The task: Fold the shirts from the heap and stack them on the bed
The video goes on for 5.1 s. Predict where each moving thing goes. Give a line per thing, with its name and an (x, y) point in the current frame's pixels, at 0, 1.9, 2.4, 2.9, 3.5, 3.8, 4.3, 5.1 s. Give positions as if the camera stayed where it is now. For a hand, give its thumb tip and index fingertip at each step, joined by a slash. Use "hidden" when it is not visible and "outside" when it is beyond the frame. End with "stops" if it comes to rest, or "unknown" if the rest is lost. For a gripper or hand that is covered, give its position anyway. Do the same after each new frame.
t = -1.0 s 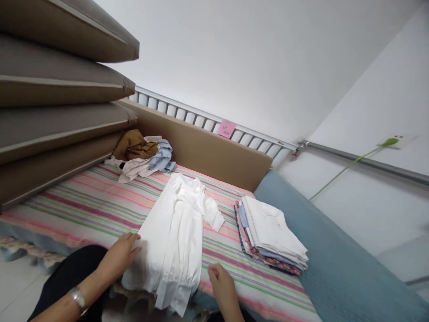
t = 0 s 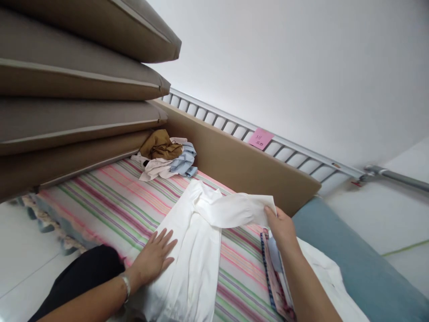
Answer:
white long-sleeved shirt: (190, 250) (187, 250) (185, 246) (184, 254) (176, 298) (173, 317) (191, 245) (190, 244)
left hand: (172, 258)/(178, 241) (190, 191)/(193, 186) unknown

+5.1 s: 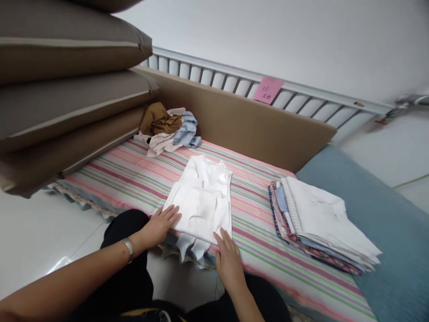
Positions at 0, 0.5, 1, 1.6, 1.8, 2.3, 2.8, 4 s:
left hand: (163, 227)/(181, 215) (177, 238)/(198, 227) (177, 236)/(196, 220) (180, 239)/(197, 222) (185, 235)/(199, 226) (199, 213)/(199, 211) (196, 215)/(197, 212) (192, 229)/(198, 224)
right hand: (222, 251)/(214, 233) (223, 245)/(217, 230) (199, 245)/(187, 234) (212, 249)/(197, 235) (217, 255)/(198, 237) (208, 233)/(202, 230) (211, 250)/(198, 242) (220, 242)/(206, 228)

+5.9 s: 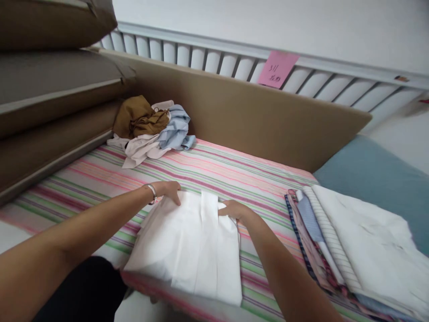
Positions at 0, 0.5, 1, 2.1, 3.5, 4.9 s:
white long-sleeved shirt: (191, 246) (192, 245) (207, 214) (212, 268) (212, 260) (211, 258)
left hand: (178, 205)/(179, 198) (192, 202)/(186, 201) (201, 179)/(195, 176) (172, 307)/(183, 302) (177, 210)/(173, 211) (174, 235)/(167, 237)

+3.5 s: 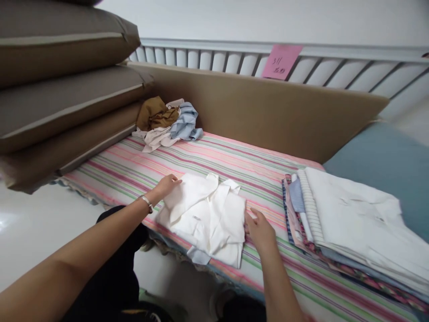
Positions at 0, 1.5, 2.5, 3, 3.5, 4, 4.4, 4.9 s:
white long-sleeved shirt: (204, 217) (204, 217) (201, 220) (227, 219) (413, 185) (365, 218) (365, 216) (368, 223)
left hand: (181, 181)/(178, 182) (177, 198)/(172, 199) (179, 195)/(177, 197) (215, 174)/(211, 175) (428, 104)/(383, 107) (364, 172)/(354, 167) (345, 171)/(343, 167) (375, 201)/(374, 188)

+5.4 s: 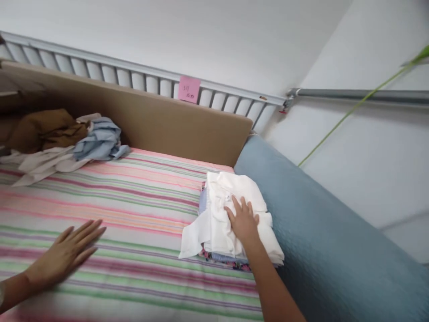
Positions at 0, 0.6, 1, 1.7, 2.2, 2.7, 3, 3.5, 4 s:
white long-sleeved shirt: (236, 213) (227, 217) (228, 217) (224, 215) (215, 218) (219, 216) (218, 215) (223, 214) (227, 210)
right hand: (226, 209)/(232, 198) (185, 248)/(190, 243) (192, 240)/(194, 247) (184, 230)/(185, 239) (192, 230)/(202, 237) (187, 232)/(191, 241) (198, 226)/(204, 239) (223, 230)/(226, 240) (235, 240)/(230, 232)

